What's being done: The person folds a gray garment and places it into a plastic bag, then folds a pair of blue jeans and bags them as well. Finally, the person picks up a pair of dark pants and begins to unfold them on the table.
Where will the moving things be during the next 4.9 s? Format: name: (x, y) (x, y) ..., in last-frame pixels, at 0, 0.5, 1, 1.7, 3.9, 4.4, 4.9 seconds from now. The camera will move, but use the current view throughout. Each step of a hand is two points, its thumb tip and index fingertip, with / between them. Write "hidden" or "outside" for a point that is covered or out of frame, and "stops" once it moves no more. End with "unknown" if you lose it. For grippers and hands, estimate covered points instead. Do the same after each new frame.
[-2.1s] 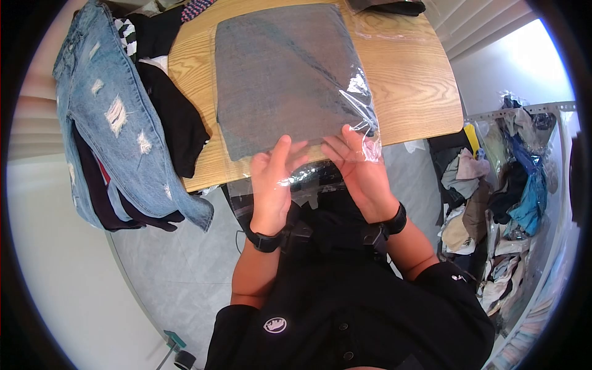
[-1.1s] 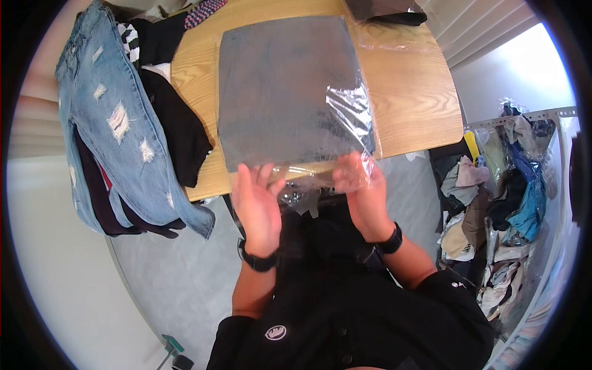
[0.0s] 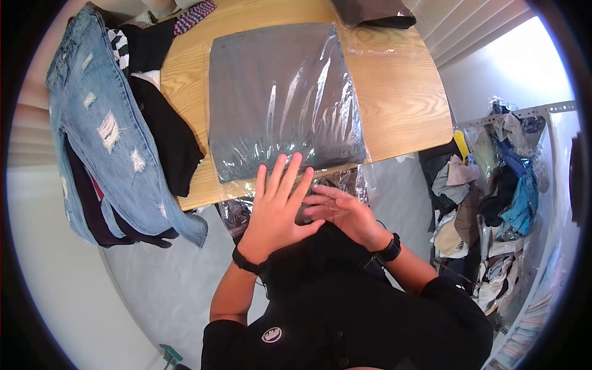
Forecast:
gray garment in clear plastic bag: (282, 104) (283, 104) (299, 131) outside outside stops
left hand: (319, 219)/(312, 168) (314, 213)/(312, 167) (338, 241)/(340, 211) (265, 145)/(262, 134) unknown
right hand: (340, 195)/(313, 187) (340, 196)/(314, 183) (338, 199)/(319, 197) (514, 39)/(495, 22) unknown

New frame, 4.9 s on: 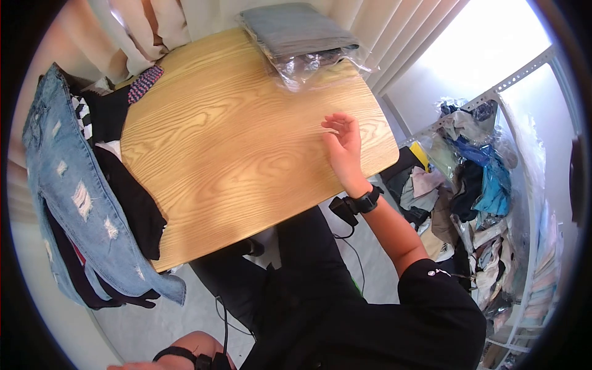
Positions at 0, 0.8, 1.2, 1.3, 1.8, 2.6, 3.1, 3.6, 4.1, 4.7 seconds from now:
right hand: (329, 136)/(335, 117) outside outside outside outside outside outside outside outside outside

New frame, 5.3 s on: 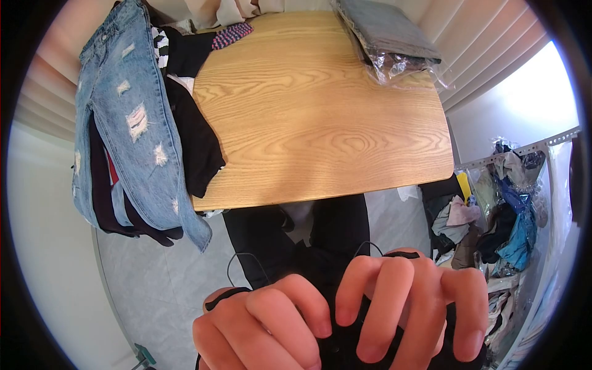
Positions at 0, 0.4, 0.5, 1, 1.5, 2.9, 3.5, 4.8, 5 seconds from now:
ripped blue jeans: (135, 120) (135, 120) (135, 120) (135, 120) (135, 120) (95, 154) (119, 121) (120, 135) (120, 135)
left hand: outside outside outside outside outside (135, 306)/(127, 303) (149, 192)/(142, 187) (166, 169)/(162, 166) (166, 169)/(163, 166)
right hand: (456, 354)/outside (453, 354)/(478, 363) (456, 346)/(472, 357) (466, 345)/(492, 358) (457, 336)/(493, 343) (307, 193)/(298, 181) unknown

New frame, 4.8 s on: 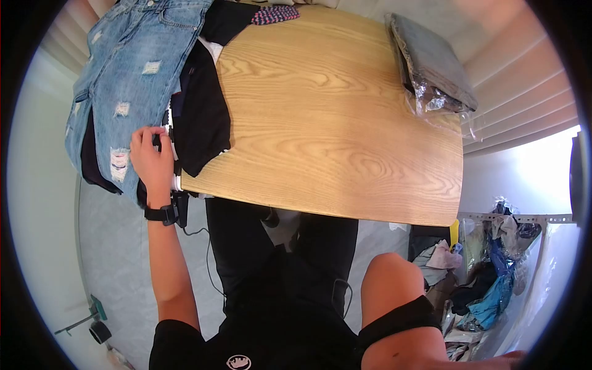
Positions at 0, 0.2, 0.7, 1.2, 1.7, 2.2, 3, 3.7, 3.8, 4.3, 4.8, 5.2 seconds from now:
ripped blue jeans: (128, 83) (128, 83) (128, 83) (128, 83) (128, 83) (128, 83) (128, 83) (128, 145) (128, 145) (144, 137) (196, 110) (319, 172)
left hand: (165, 134)/(162, 130) (165, 134)/(163, 130) (164, 133)/(162, 131) (166, 134)/(163, 131) (166, 134)/(164, 131) (168, 134)/(164, 133) (164, 133)/(156, 125) (159, 264)/(151, 248) (164, 268)/(156, 253) (161, 261)/(149, 240) (117, 241)/(107, 242) (238, 251)/(231, 248)

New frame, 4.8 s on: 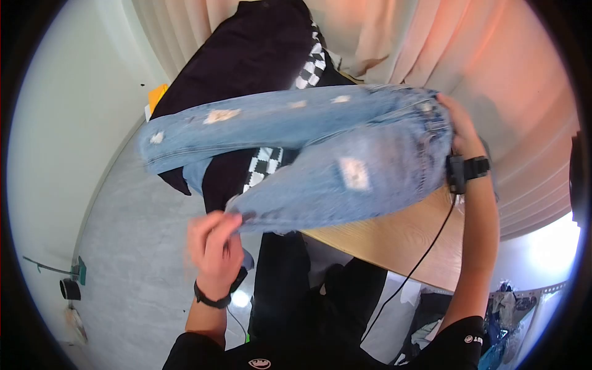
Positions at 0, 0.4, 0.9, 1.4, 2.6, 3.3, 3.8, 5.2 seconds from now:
ripped blue jeans: (319, 153) (390, 219) (395, 231) (383, 228) (379, 213) (386, 215) (383, 206) (387, 207)
left hand: (232, 224)/(240, 218) (329, 263)/(325, 259) (298, 290)/(302, 269) (259, 268)/(268, 253) (258, 113)/(248, 103) (252, 124)/(237, 129) (246, 134)/(231, 140) (262, 124)/(269, 115)
right hand: (441, 93)/(430, 98) (514, 217)/(510, 214) (479, 270)/(488, 263) (470, 289)/(467, 289) (487, 242)/(485, 244) (484, 266)/(476, 268) (481, 274)/(479, 267) (468, 255)/(467, 245)

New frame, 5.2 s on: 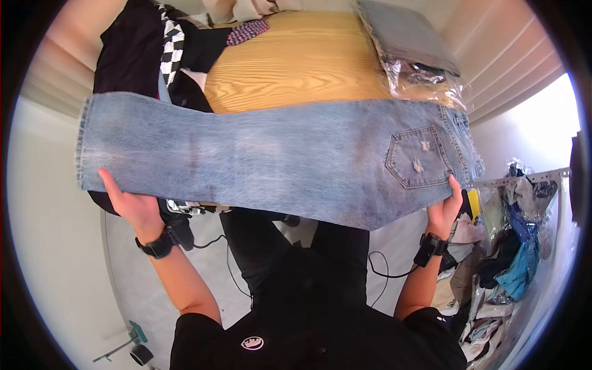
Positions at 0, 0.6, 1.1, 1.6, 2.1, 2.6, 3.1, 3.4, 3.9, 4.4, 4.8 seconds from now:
ripped blue jeans: (291, 162) (356, 158) (351, 160) (343, 161) (336, 160) (346, 161) (289, 154) (281, 156) (280, 155) (288, 147) (291, 155)
left hand: (114, 166)/(122, 145) (322, 182)/(335, 151) (338, 185)/(342, 155) (236, 194)/(226, 171) (215, 193)/(214, 181) (221, 198)/(225, 178) (225, 195)/(222, 183) (221, 198)/(219, 183) (189, 178)/(203, 169) (223, 158)/(220, 141) (253, 233)/(250, 224)
right hand: (452, 177)/(449, 161) (452, 177)/(451, 161) (451, 180)/(447, 163) (455, 184)/(448, 167) (456, 182)/(451, 166) (438, 192)/(450, 162) (304, 191)/(277, 160) (284, 191)/(256, 170) (286, 202)/(262, 178) (379, 207)/(382, 198) (385, 150)/(387, 122)

